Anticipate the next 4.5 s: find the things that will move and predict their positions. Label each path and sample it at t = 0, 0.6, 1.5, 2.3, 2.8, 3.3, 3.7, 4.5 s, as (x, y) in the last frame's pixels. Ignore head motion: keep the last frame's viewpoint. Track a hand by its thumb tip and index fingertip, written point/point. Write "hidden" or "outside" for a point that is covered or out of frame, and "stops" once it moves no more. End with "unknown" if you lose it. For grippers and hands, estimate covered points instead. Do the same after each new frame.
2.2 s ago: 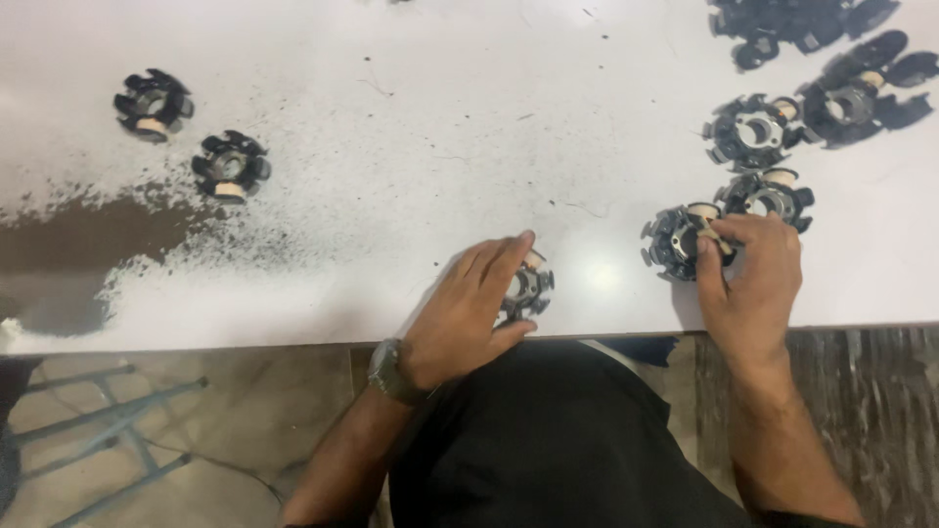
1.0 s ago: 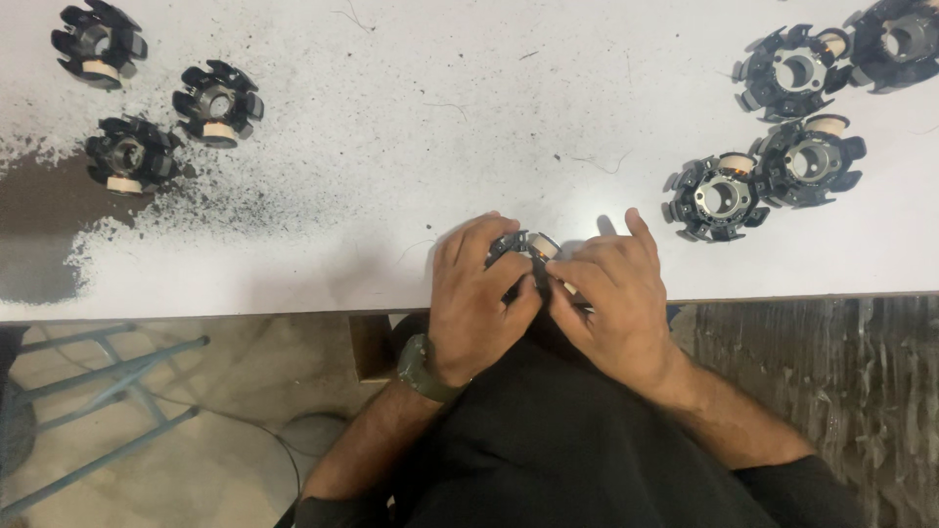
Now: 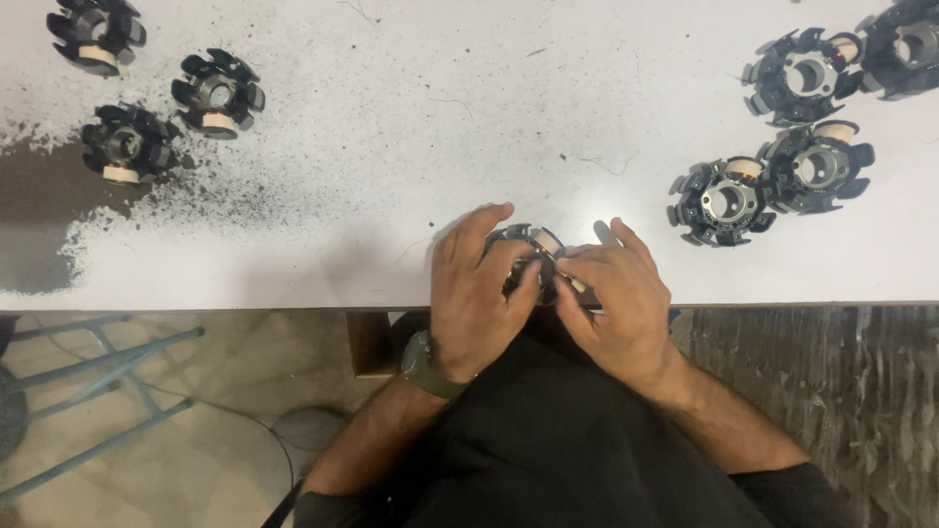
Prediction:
small knife with taped handle: (572, 280) (569, 278) (575, 276) (582, 260) stops
left hand: (532, 269)/(522, 248) (536, 265)/(526, 255) (509, 257)/(494, 249) (521, 262)/(501, 244) (500, 257)/(488, 248) (491, 284)/(479, 277) (525, 280)/(510, 237) (521, 280)/(526, 258)
right hand: (560, 280)/(564, 263) (556, 281)/(560, 260) (561, 274)/(567, 258) (565, 254)/(570, 242) stops

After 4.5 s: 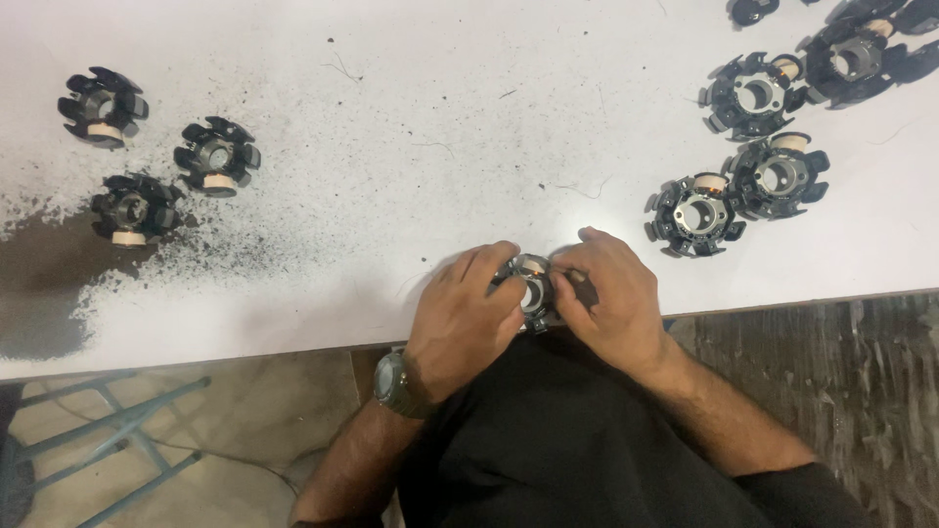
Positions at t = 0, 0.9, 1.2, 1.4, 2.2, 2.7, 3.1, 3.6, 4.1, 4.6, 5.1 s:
black stator with cream coil: (525, 292) (527, 296) (527, 296) (527, 296) (610, 257) (669, 225) (685, 220) stops
black stator with cream coil: (217, 155) (217, 155) (217, 155) (217, 155) (217, 155) (377, 180) (530, 276) stops
small knife with taped handle: (572, 276) (569, 303) (571, 306) (567, 312) (659, 247) (717, 216) (733, 249) (579, 297) (576, 296) (577, 294) (567, 297)
left hand: (514, 304)/(516, 283) (509, 295)/(505, 280) (509, 297)/(505, 283) (506, 298)/(504, 288) (343, 181)/(227, 134) (421, 228)/(352, 124) (558, 324)/(519, 238) (532, 282)/(528, 267) (535, 288)/(533, 272) (536, 280)/(529, 271) (533, 278)/(526, 268)
right hand: (556, 275)/(561, 260) (550, 301)/(553, 289) (553, 300)/(560, 292) (549, 306)/(554, 298) (643, 248)/(653, 241) (704, 218)/(721, 211) (710, 254)/(732, 244) (566, 294)/(572, 282) (562, 293)/(568, 278) (565, 292)/(567, 278) (566, 295)/(562, 283)

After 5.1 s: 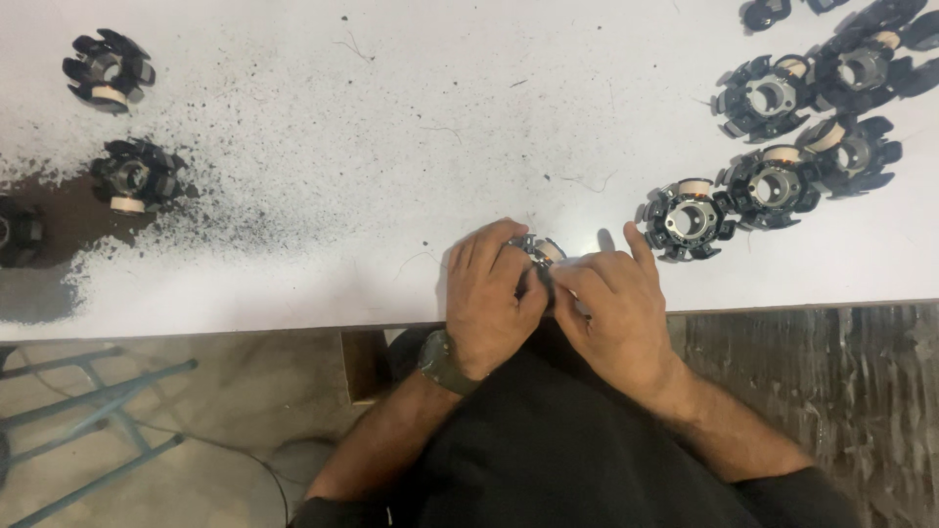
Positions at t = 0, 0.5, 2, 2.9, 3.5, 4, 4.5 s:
black stator with cream coil: (531, 273) (534, 271) (544, 282) (553, 286) (640, 237) (707, 174) (707, 174)
black stator with cream coil: (135, 176) (135, 176) (135, 176) (135, 176) (135, 176) (273, 177) (516, 274)
small knife with taped handle: (565, 290) (603, 282) (570, 295) (584, 293) (672, 219) (767, 165) (624, 280)
left hand: (532, 271)/(525, 259) (534, 255)/(536, 239) (517, 275)/(516, 266) (539, 290)/(534, 276) (279, 208)/(187, 190) (331, 207)/(237, 99) (548, 308)/(540, 233)
right hand: (563, 289)/(561, 277) (600, 285)/(612, 273) (552, 289)/(561, 280) (568, 285)/(574, 277) (670, 228)/(685, 220) (762, 183)/(777, 171) (623, 288)/(640, 278)

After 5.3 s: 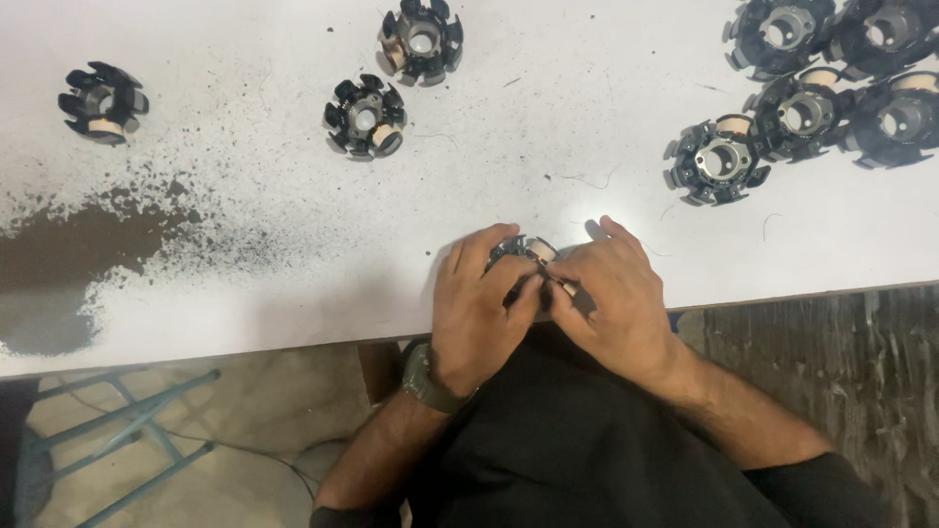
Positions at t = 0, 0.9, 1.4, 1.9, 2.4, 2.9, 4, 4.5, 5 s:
black stator with cream coil: (522, 273) (524, 274) (519, 273) (520, 279) (522, 278) (531, 284) (541, 280) (644, 74) (644, 74)
black stator with cream coil: (364, 117) (364, 117) (364, 117) (364, 117) (364, 117) (364, 117) (364, 117) (419, 162) (519, 268)
small knife with taped handle: (565, 286) (581, 281) (571, 268) (571, 270) (572, 271) (565, 294) hidden (646, 235) (586, 274)
left hand: (530, 280)/(525, 266) (518, 272)/(502, 257) (520, 269)/(507, 254) (513, 244)/(514, 238) (502, 271)/(504, 262) (512, 271)/(514, 256) (522, 294)/(516, 271) (446, 196)/(360, 77) (535, 285)/(496, 240)
right hand: (554, 285)/(557, 269) (563, 277)/(569, 262) (559, 265)/(565, 253) (555, 269)/(562, 254) (554, 270)/(561, 253) (549, 294)/(555, 280) (556, 273)/(553, 263) (641, 240)/(654, 232) (585, 281)/(595, 270)

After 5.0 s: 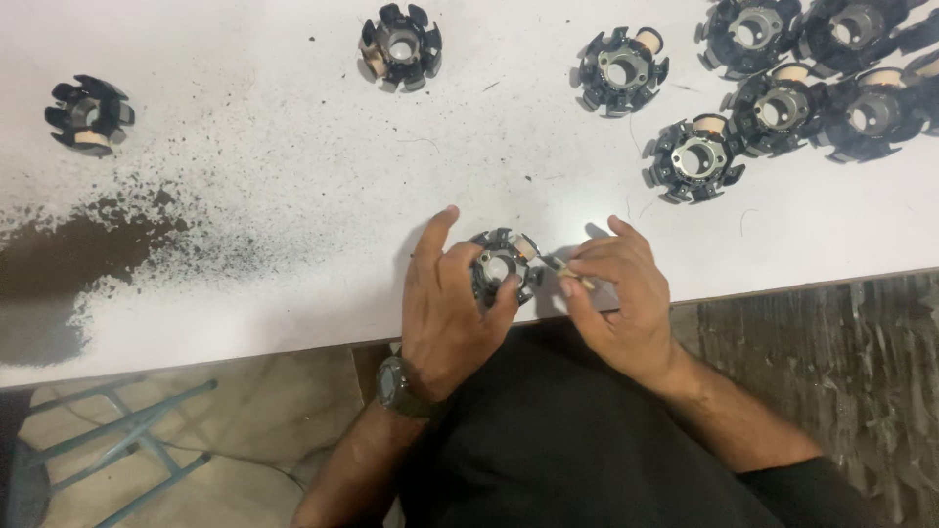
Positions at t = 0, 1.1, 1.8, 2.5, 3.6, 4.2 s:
black stator with cream coil: (502, 267) (509, 270) (512, 274) (512, 282) (513, 286) (554, 239)
small knife with taped handle: (568, 271) (548, 286) (567, 271) (550, 265) (547, 298) hidden
left hand: (518, 284)/(477, 240) (510, 271)/(501, 269) (503, 259)/(493, 236) (493, 274)/(496, 261) (491, 281)/(489, 268) (484, 276)/(472, 241)
right hand: (567, 278)/(576, 268) (535, 285)/(537, 268) (551, 269)/(556, 256) (537, 262)/(539, 247) (531, 290)/(532, 278) (573, 240)/(573, 229)

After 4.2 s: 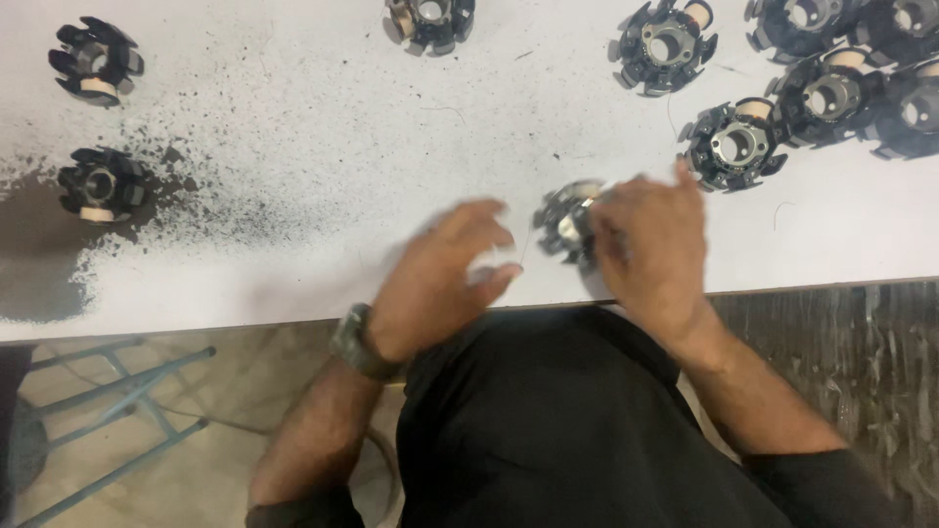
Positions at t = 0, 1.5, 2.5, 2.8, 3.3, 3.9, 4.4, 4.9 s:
black stator with cream coil: (578, 223) (632, 114) stops
black stator with cream coil: (430, 16) (560, 262) (557, 266) (555, 267) (559, 269) (557, 276) stops
small knife with taped handle: hidden (606, 287) (597, 287) (596, 296) (610, 278) (603, 273) (590, 284) (614, 266)
left hand: (503, 257)/(493, 219) (559, 271)/(553, 254) (555, 270)/(550, 258) (551, 271)/(549, 258) (544, 266)/(537, 244) (545, 261)/(550, 245) (532, 267)/(533, 256) (538, 281)/(538, 263)
right hand: (598, 225)/(601, 213) (595, 286)/(606, 275) (582, 285)/(591, 272) (581, 285)/(586, 276) (597, 274)/(608, 263) (583, 266)/(593, 257) (575, 282)/(584, 272) (572, 286)/(575, 276)

